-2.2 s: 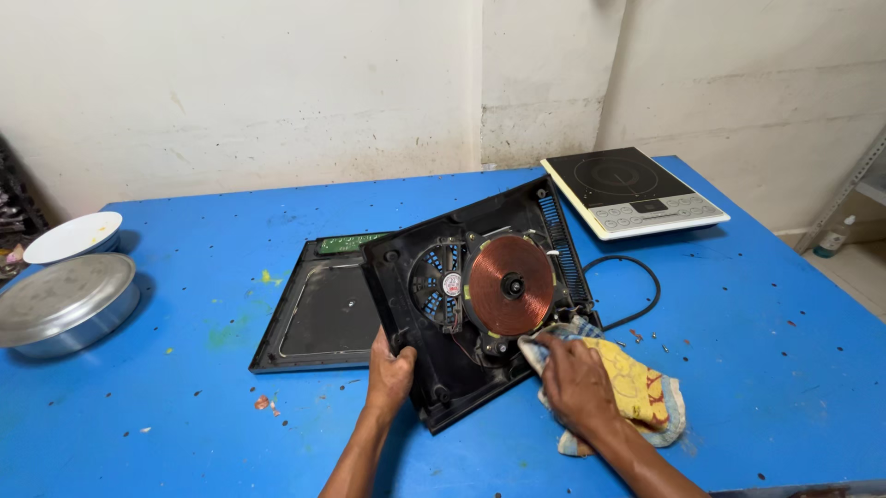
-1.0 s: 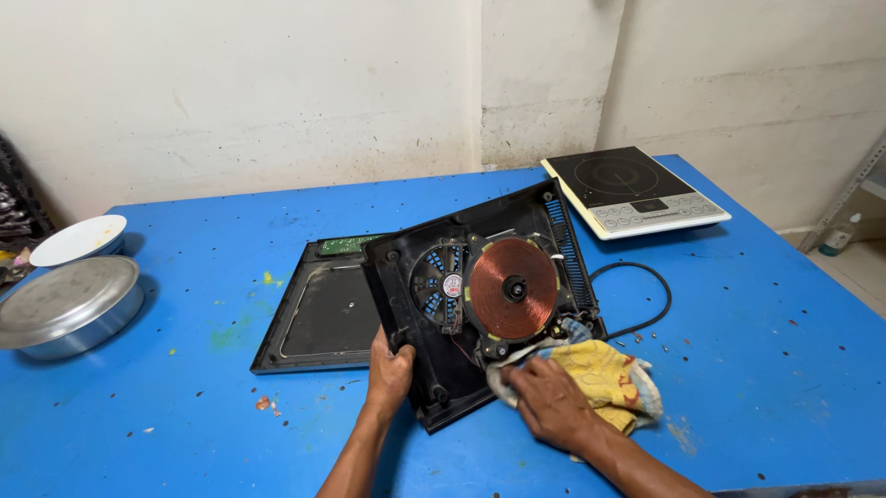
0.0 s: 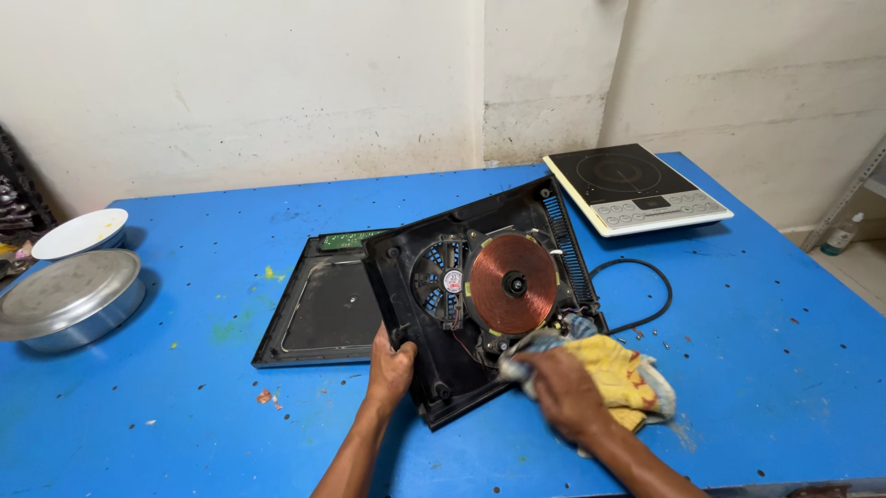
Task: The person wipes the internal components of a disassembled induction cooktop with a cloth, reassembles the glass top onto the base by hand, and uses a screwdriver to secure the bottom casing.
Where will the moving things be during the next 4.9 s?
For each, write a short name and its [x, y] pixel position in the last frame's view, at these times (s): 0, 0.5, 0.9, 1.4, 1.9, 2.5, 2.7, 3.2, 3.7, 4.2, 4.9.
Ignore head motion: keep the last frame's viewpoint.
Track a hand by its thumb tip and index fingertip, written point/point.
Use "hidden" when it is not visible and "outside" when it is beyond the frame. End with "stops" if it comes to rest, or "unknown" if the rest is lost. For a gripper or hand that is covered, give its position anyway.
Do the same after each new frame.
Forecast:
black cooktop base with copper coil: [483, 295] [486, 293] [486, 295] [486, 296] [487, 295] [455, 290] [458, 291] stops
yellow and blue patterned cloth: [606, 378] [605, 381] [593, 391] [585, 389] [586, 390] [627, 365] [628, 358] [608, 373] [614, 376] [585, 379] [607, 392]
left hand: [410, 348]/[413, 313] [414, 348]/[419, 317] [415, 347]/[417, 314] [413, 347]/[417, 315] [415, 344]/[421, 315] [385, 315]/[382, 312] [386, 310]/[384, 310] [392, 310]/[385, 306] [395, 311]/[387, 306] [394, 314]/[387, 308] [392, 301]/[382, 291]
right hand: [537, 380]/[520, 356] [530, 373]/[518, 352] [518, 403]/[500, 376] [514, 396]/[491, 370] [520, 405]/[484, 371] [672, 319]/[672, 300] [675, 312]/[677, 297] [536, 364]/[528, 336] [529, 365]/[529, 348] [507, 393]/[492, 353] [541, 367]/[531, 349]

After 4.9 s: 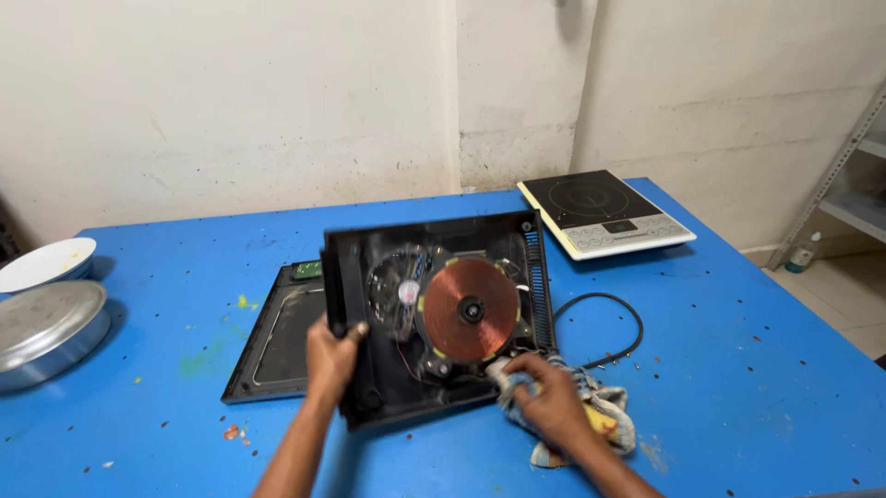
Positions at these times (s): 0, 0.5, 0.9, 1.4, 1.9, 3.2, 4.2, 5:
black cooktop base with copper coil: [439, 314] [430, 279] [456, 288] [470, 290] [472, 289] [473, 289] [478, 291] [483, 293]
yellow and blue patterned cloth: [581, 411] [571, 392] [571, 391] [582, 380] [605, 389] [606, 394] [578, 386] [575, 374]
left hand: [367, 323]/[357, 314] [377, 224]/[378, 204] [442, 208]/[449, 187] [458, 203]/[465, 189] [461, 205]/[467, 191] [463, 208]/[465, 191] [472, 213]/[474, 196] [479, 214]/[483, 198]
right hand: [516, 387]/[506, 369] [582, 334]/[584, 315] [605, 328]/[613, 326] [599, 337]/[608, 330] [552, 369]/[554, 329] [550, 377]/[544, 356] [578, 334]/[581, 334] [586, 306]/[592, 307]

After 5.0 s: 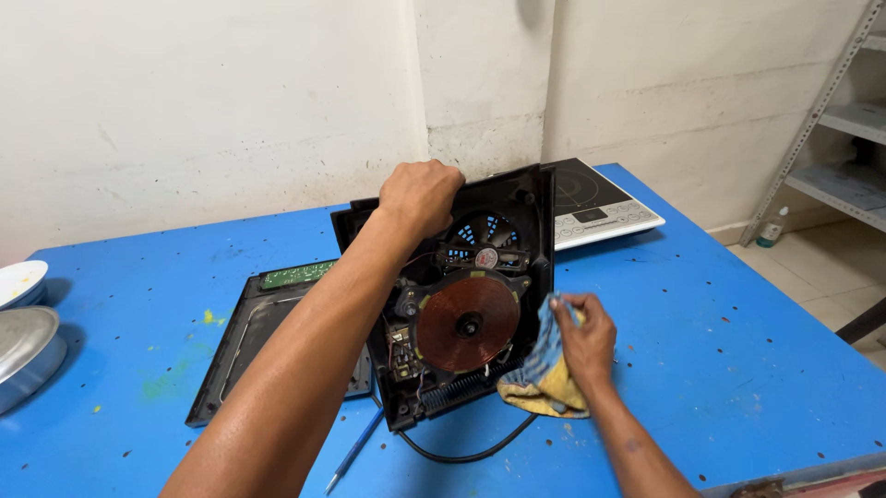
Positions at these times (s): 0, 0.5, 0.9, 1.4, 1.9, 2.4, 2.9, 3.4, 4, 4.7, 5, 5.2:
yellow and blue patterned cloth: [545, 369] [544, 345] [550, 323] [537, 320] [541, 306] [541, 345] [556, 358] [539, 360] [544, 377] [534, 362] [539, 379] [536, 364]
right hand: [553, 300]/[559, 301] [553, 262]/[561, 263] [555, 245]/[563, 220] [540, 247]/[547, 239] [543, 216]/[552, 211] [547, 274]/[550, 268] [621, 324]/[608, 327] [550, 287]/[557, 273] [523, 350]/[538, 332] [547, 284]/[552, 266] [538, 335]/[547, 305] [541, 309]/[545, 279]

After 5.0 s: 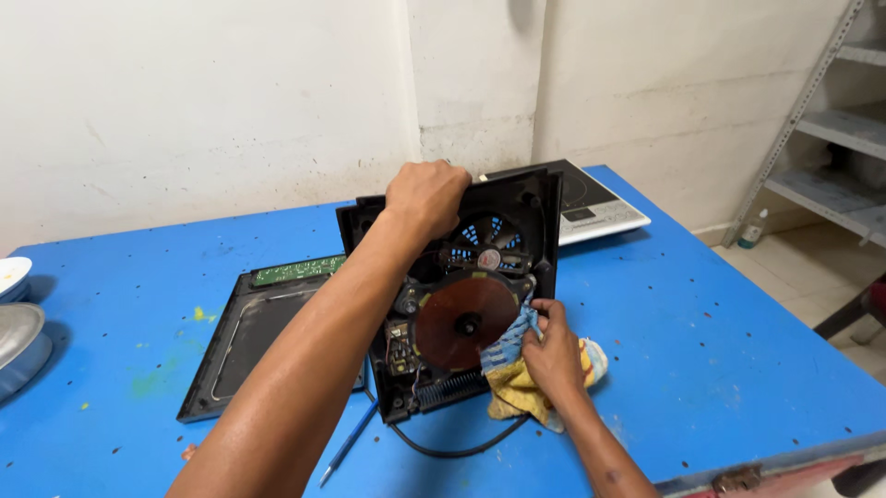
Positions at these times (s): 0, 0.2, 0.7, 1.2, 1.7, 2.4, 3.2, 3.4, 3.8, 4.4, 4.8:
yellow and blue patterned cloth: [532, 372] [528, 358] [523, 369] [529, 383] [543, 370] [547, 374] [572, 393] [550, 402] [572, 391] [580, 389] [592, 394]
right hand: [531, 329]/[539, 299] [533, 304]/[537, 275] [527, 303]/[530, 279] [525, 332]/[528, 318] [524, 360]/[530, 316] [511, 382]/[526, 338] [496, 403]/[500, 370] [472, 417]/[473, 371] [504, 408]/[510, 353] [546, 367]/[547, 335] [551, 360]/[565, 354]

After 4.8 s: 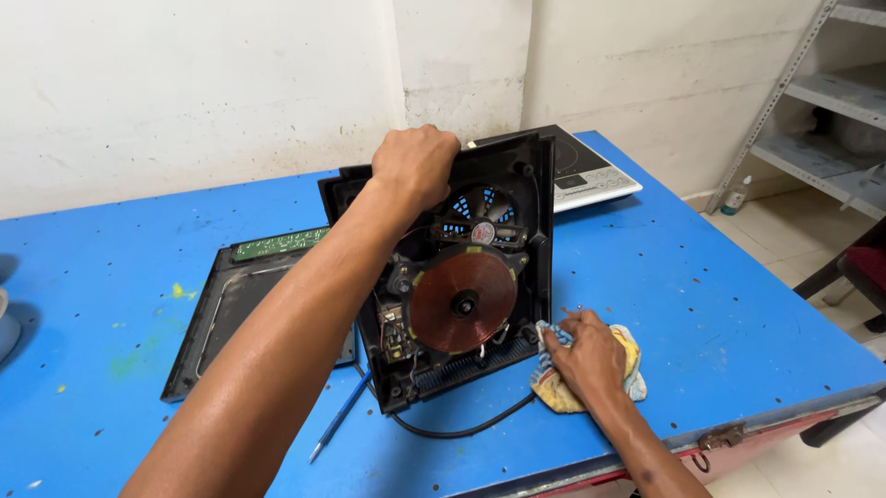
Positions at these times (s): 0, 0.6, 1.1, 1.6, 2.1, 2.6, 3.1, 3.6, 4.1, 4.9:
black cooktop base with copper coil: [444, 270] [441, 270] [440, 270] [443, 269] [441, 272] [439, 272] [438, 275] [435, 273] [423, 274] [403, 291]
yellow and blue patterned cloth: [586, 367] [598, 365] [595, 368] [592, 368] [566, 389] [586, 378] [591, 378] [560, 384] [519, 385] [530, 382]
left hand: [432, 181]/[437, 167] [426, 181]/[430, 166] [399, 192]/[390, 161] [383, 256]/[380, 254] [382, 255]/[369, 246] [379, 255]/[365, 247] [378, 257]/[368, 255] [363, 252]/[364, 253] [366, 267]/[355, 248] [343, 295]/[329, 282]
right hand: [545, 333]/[559, 327] [540, 352]/[535, 321] [532, 348]/[534, 325] [531, 339]/[537, 324] [535, 341]/[539, 330] [530, 337]/[537, 325] [573, 319]/[573, 325] [477, 380]/[473, 359] [424, 399]/[422, 379] [437, 378]/[434, 360]

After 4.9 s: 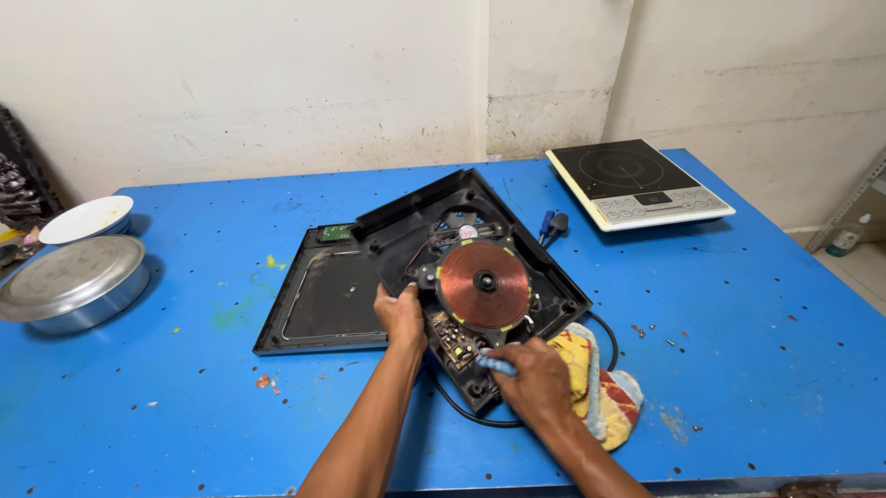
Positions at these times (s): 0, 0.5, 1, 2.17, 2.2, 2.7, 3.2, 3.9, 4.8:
black cooktop base with copper coil: [472, 282] [474, 280] [478, 276] [532, 260] stops
yellow and blue patterned cloth: [588, 387] [589, 387] [560, 402] [603, 399] [604, 399] [610, 392] [608, 400] [575, 402] [557, 393]
black cooktop top panel with green circuit board: [342, 290] [342, 290] [342, 290] [342, 290] [342, 290] [342, 290] [345, 285] [306, 281] [406, 302]
left hand: [415, 281]/[402, 267] [421, 279]/[407, 263] [421, 277]/[411, 263] [479, 250]/[483, 262] [478, 248]/[486, 261] [321, 337]/[329, 357] [338, 315]/[352, 326] [270, 314]/[282, 324] [345, 344]/[359, 355]
right hand: [495, 369]/[493, 352] [507, 363]/[505, 346] [491, 394]/[485, 380] [658, 374]/[630, 368] [657, 374]/[629, 368] [659, 367]/[636, 365] [662, 376]/[638, 366] [506, 377]/[518, 371] [559, 325]/[558, 324]

